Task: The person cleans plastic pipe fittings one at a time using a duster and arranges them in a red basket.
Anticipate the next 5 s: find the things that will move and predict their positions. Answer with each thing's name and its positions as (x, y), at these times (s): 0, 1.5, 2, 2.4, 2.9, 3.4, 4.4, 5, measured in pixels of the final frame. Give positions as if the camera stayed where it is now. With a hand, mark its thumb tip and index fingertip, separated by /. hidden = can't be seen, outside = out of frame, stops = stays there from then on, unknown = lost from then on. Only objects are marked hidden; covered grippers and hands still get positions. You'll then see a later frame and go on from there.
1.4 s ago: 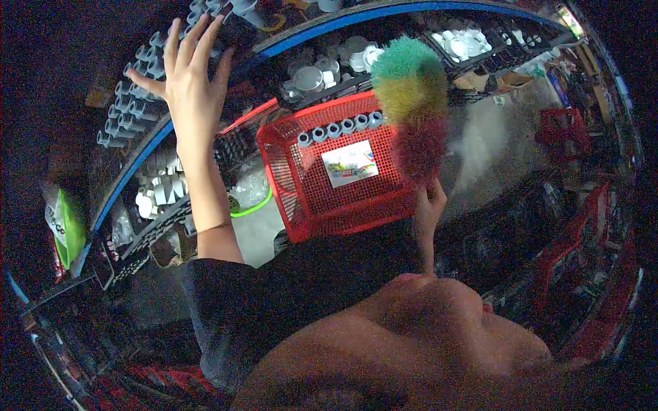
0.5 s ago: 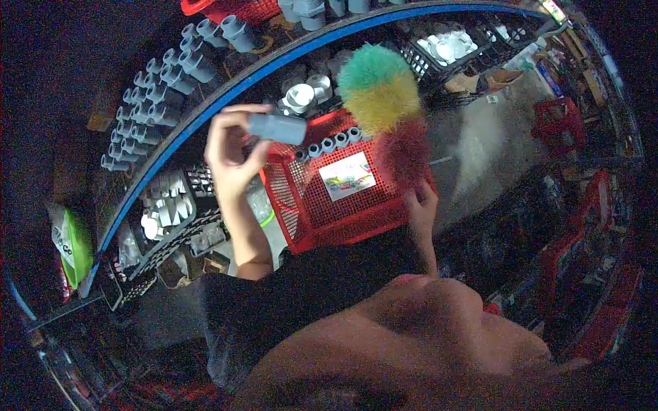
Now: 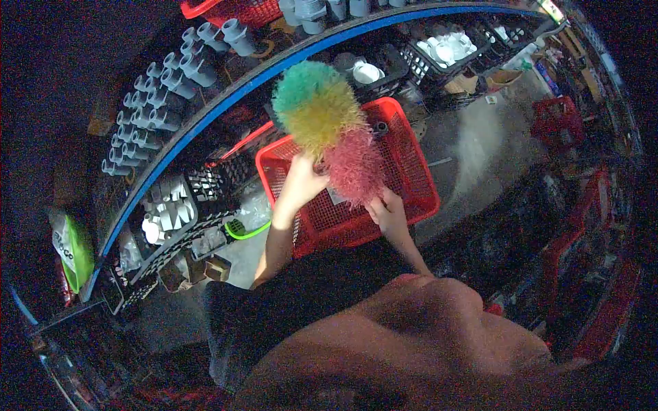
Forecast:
green, yellow and pink duster: (329, 132) (346, 118) (337, 118) (325, 124) (334, 117) (334, 118) (322, 128) (345, 115)
grey plastic pipe fitting: hidden (330, 141) (321, 141) (315, 141) (308, 140) (301, 138) hidden (328, 159)
left hand: (332, 166)/(330, 142) (343, 165)/(323, 138) (335, 166)/(319, 133) (310, 151)/(302, 132) (307, 153)/(297, 135) (299, 148)/(293, 129) (302, 162)/(301, 151) (328, 171)/(320, 148)

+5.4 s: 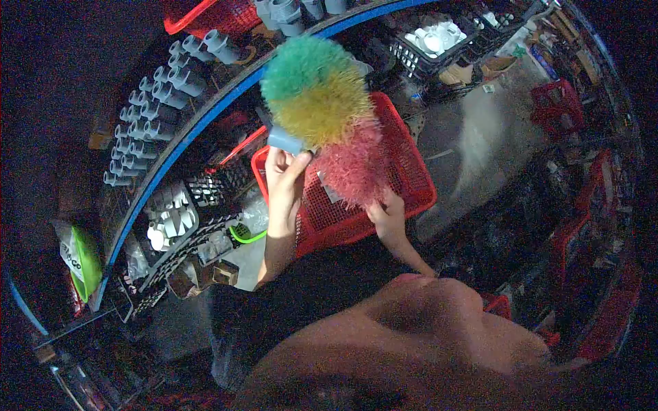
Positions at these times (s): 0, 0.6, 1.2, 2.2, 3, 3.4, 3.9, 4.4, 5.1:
green, yellow and pink duster: (327, 116) (335, 115) (346, 109) (334, 117) (322, 129) (314, 128) (324, 125) (320, 124) (378, 105)
grey plastic pipe fitting: (287, 141) (284, 134) (332, 145) hidden hidden hidden hidden hidden (277, 144)
left hand: (311, 155)/(294, 129) (305, 144)/(278, 119) (337, 161)/(328, 134) (337, 166)/(335, 147) (303, 155)/(297, 139) (301, 157)/(297, 141) (307, 145)/(299, 134) (304, 150)/(301, 136) (290, 149)/(281, 141)
right hand: (367, 199)/(361, 190) (371, 199)/(366, 191) (373, 193)/(370, 193) (376, 198)/(372, 190) (374, 199)/(370, 190) (369, 199)/(366, 188) (373, 201)/(370, 197) (373, 196)/(369, 187) (399, 185)/(396, 176)

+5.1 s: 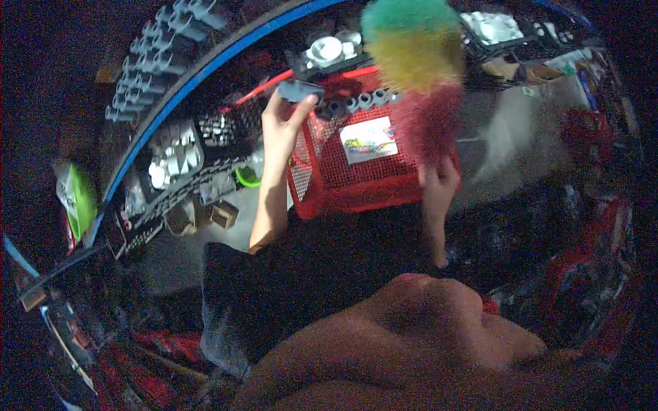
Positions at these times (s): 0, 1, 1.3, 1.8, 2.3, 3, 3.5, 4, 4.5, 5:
green, yellow and pink duster: (419, 74) (428, 76) (427, 74) (428, 75) (427, 74) (421, 78) (428, 80) (457, 83) (474, 86) (471, 86)
grey plastic pipe fitting: (300, 92) (314, 115) (314, 115) (310, 117) (314, 115) (320, 115) (316, 110) stops
left hand: (313, 100)/(305, 90) (306, 130)/(303, 112) (305, 132)/(307, 117) (301, 124)/(304, 106) (309, 125)/(311, 104) (312, 123)/(311, 103) (295, 108)/(280, 88) (302, 96)/(288, 81) (310, 106)/(286, 76) outside
right hand: (424, 164)/(422, 154) (433, 160)/(432, 156) (432, 161)/(431, 158) (433, 161)/(432, 158) (431, 164)/(432, 160) (431, 164)/(428, 156) (435, 163)/(431, 162) (441, 164)/(440, 157) (454, 168)/(454, 161) (452, 175)/(453, 167)

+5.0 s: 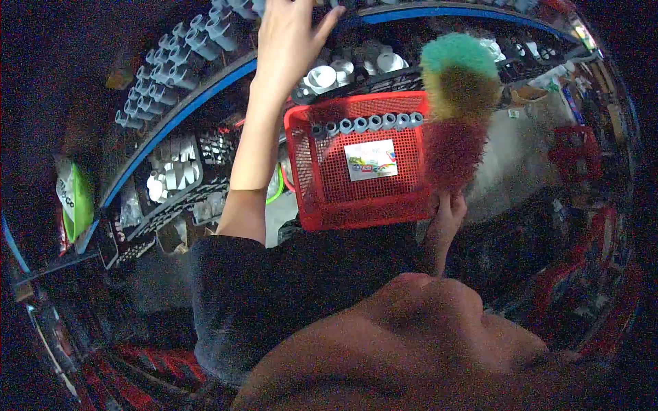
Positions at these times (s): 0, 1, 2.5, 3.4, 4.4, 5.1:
green, yellow and pink duster: (458, 107) (336, 113) (368, 101) (363, 106) (348, 111) (394, 99)
left hand: (340, 3)/outside (333, 127)/(311, 97) (343, 139)/(361, 132) (323, 110)/(316, 88) (311, 113)/(303, 92) (352, 135)/(352, 117)
right hand: (441, 190)/(443, 182) (389, 196)/(393, 184) (392, 196)/(395, 187) (395, 200)/(399, 186) (390, 199)/(391, 185) (404, 193)/(406, 184)

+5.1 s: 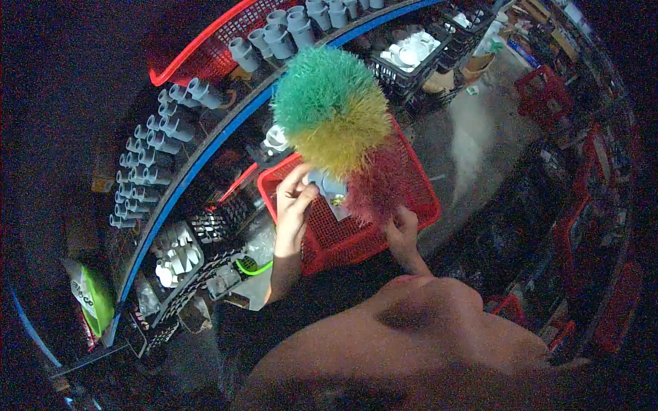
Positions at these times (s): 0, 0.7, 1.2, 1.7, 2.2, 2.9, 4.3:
green, yellow and pink duster: (343, 137) (301, 165) (303, 159) (309, 157) (345, 133) (308, 158) (414, 111)
grey plastic pipe fitting: (326, 184) hidden hidden hidden (335, 189) hidden (343, 177)
left hand: (314, 186)/(309, 170) (291, 183)/(293, 169) (302, 186)/(309, 176) (320, 198)/(318, 178) (342, 194)/(332, 182) (270, 174)/(265, 160) (337, 190)/(333, 171)
right hand: (382, 218)/(381, 210) (370, 229)/(369, 208) (370, 225)/(368, 204) (375, 225)/(373, 208) (390, 217)/(390, 205) (372, 227)/(370, 211) (426, 200)/(425, 189)

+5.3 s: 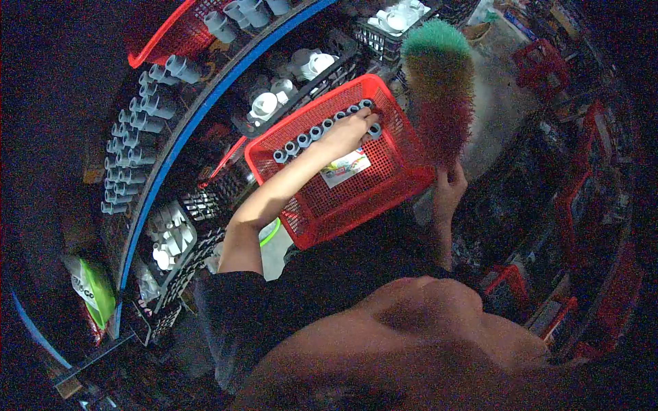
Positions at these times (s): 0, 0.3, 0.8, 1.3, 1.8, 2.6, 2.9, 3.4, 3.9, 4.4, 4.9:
green, yellow and pink duster: (439, 90) (427, 92) (425, 88) (426, 89) (419, 90) stops
grey plastic pipe fitting: (373, 130) (373, 132) (367, 129) (367, 129) (366, 126) (361, 122) (361, 122) (361, 122) (361, 122) (362, 115) (361, 115)
left hand: (368, 135)/(377, 119) (368, 150)/(365, 138) (363, 162)/(356, 148) (364, 163)/(351, 151) (366, 158)/(353, 146) (364, 162)/(350, 151) (365, 162)/(350, 152) (364, 161)/(352, 152) (363, 158)/(352, 150) (365, 152)/(362, 132) (363, 143)/(369, 125)
right hand: (444, 162)/(446, 151) (434, 162)/(438, 149) (434, 156)/(436, 145) (434, 157)/(438, 148) (430, 155)/(437, 145) stops

